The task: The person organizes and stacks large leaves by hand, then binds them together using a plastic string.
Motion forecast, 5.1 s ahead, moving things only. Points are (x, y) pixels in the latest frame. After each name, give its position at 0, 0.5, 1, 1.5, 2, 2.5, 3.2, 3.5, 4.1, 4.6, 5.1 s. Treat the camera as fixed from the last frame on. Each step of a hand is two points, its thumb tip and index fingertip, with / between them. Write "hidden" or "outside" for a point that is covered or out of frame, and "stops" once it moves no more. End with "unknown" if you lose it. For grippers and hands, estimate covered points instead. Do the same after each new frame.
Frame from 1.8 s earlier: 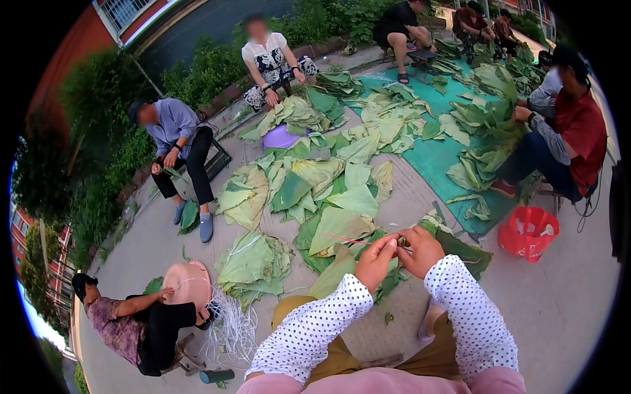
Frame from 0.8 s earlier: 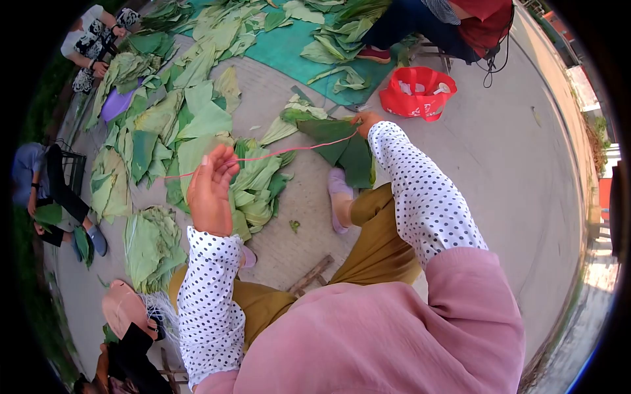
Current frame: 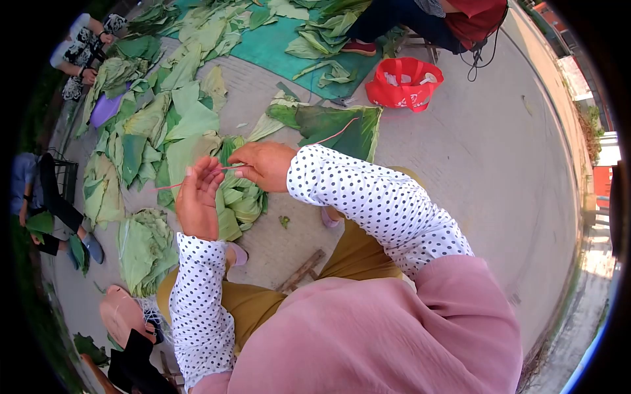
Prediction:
pink plastic string: (242, 165) (217, 173) (214, 184) (219, 162) (217, 157) (217, 160) (205, 172) (253, 156) (249, 164) (235, 166) (223, 187)
large folded green leaf: (225, 219) (225, 219) (207, 208) (188, 192) (191, 184) (219, 192) (237, 180) (274, 174) (330, 129) stops
left hand: (188, 169)/(208, 159) (168, 235)/(172, 236) (190, 225)/(189, 224) (159, 198)/(150, 187) (154, 184)/(145, 175) (192, 181)/(183, 168) (224, 188)/(220, 157) (218, 185)/(216, 157) (228, 185)/(227, 159) (222, 212)/(221, 209) (181, 201)/(181, 200)
right hand: (240, 172)/(233, 165) (238, 168)/(234, 164) (234, 174)/(230, 172) (242, 157)/(239, 154) (240, 151)/(239, 148) (232, 158)/(229, 155) (239, 166)/(228, 153) (303, 130)/(296, 122) (263, 155)/(260, 150) (260, 159)/(260, 158) (256, 168)/(246, 164)

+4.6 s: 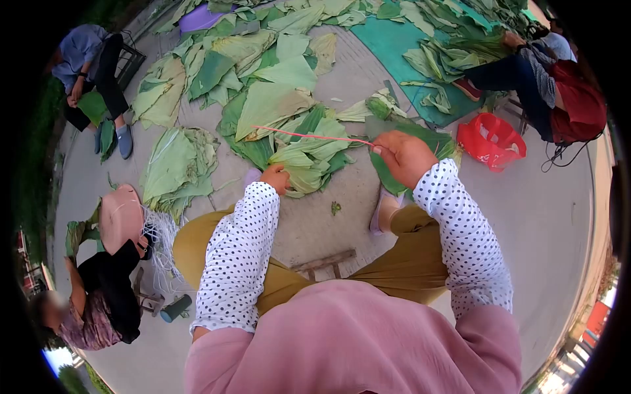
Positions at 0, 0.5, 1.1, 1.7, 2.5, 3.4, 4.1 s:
pink plastic string: (350, 140) (320, 151) (316, 146) (340, 123) (353, 132) (339, 131) (369, 141)
large pale leaf with brown patch: (271, 108) (271, 108) (265, 104) (266, 107) (263, 122) (317, 136) (391, 155)
left hand: (287, 172)/(285, 168) (243, 139)/(242, 138) (226, 120)/(226, 121) (225, 100)/(229, 96) (245, 106)/(242, 98) (352, 133)/(357, 128) (349, 129)/(361, 129)
right hand: (380, 148)/(379, 146) (368, 152)/(361, 143) (363, 149)/(358, 140) (377, 138)/(376, 135) (380, 153)/(372, 144) (366, 147)/(367, 124) (441, 153)/(434, 138)

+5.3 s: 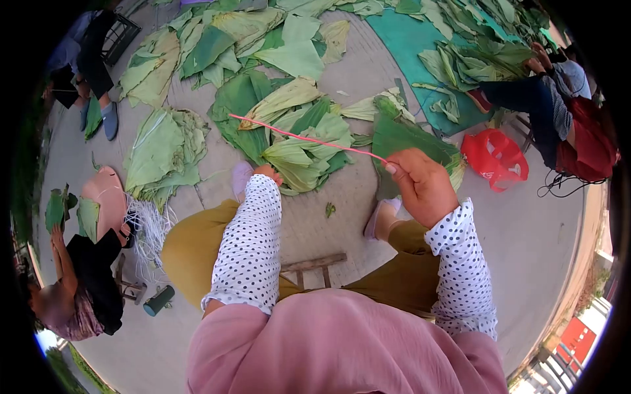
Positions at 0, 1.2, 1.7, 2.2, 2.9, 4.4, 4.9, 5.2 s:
pink plastic string: (340, 148) (346, 150) (355, 137) (363, 139) (369, 139) (396, 148) (385, 165) (373, 137)
wrinkled light green leaf: (298, 163) (288, 138) (241, 125) (258, 126) (253, 124) (381, 163) (415, 140) (415, 140)
left hand: (266, 166)/(270, 167) (258, 114)/(257, 103) (216, 100)/(217, 78) (234, 95)/(236, 75) (251, 96)/(247, 75) (377, 184)/(406, 146) (368, 191)/(397, 156) (327, 163)/(350, 140)
right hand: (394, 168)/(393, 164) (399, 170)/(399, 167) (416, 175)/(415, 171) (416, 171)/(414, 169) (416, 166)/(418, 168) (428, 170)/(418, 143) (418, 155)/(411, 132) (409, 167)/(403, 161)

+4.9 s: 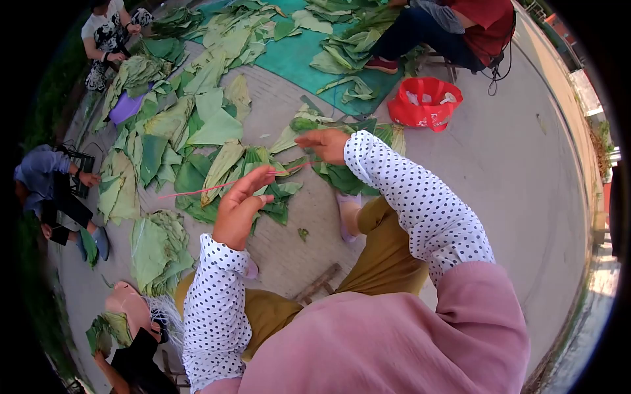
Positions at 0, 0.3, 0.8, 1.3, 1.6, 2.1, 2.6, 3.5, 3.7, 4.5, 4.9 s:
pink plastic string: (261, 177) (254, 163) (234, 173) (231, 171) (230, 170) (224, 185) (237, 173) (233, 167) (234, 168) (239, 165) (250, 166)
dark green leaf with pale underside: (248, 195) (248, 195) (248, 195) (232, 194) (252, 191) (257, 194) (214, 191) (204, 185) (202, 187) (209, 182) (231, 185)
left hand: (259, 202)/(268, 166) (229, 199)/(235, 176) (238, 233)/(236, 232) (196, 197)/(209, 190) (223, 225)/(231, 228) (273, 230)/(266, 231) (172, 187)/(175, 185) (159, 182)/(162, 177) (157, 182)/(161, 175) (163, 178)/(167, 173) (210, 173)/(213, 164)
right hand: (320, 149)/(305, 137) (293, 166)/(289, 164) (289, 167)/(278, 165) (291, 166)/(278, 164) (295, 163)/(279, 162) (282, 172)/(269, 167) (298, 167)/(287, 164) (299, 165)/(290, 163) (297, 166)/(288, 163) (299, 163)/(291, 161) (295, 165)/(287, 164)

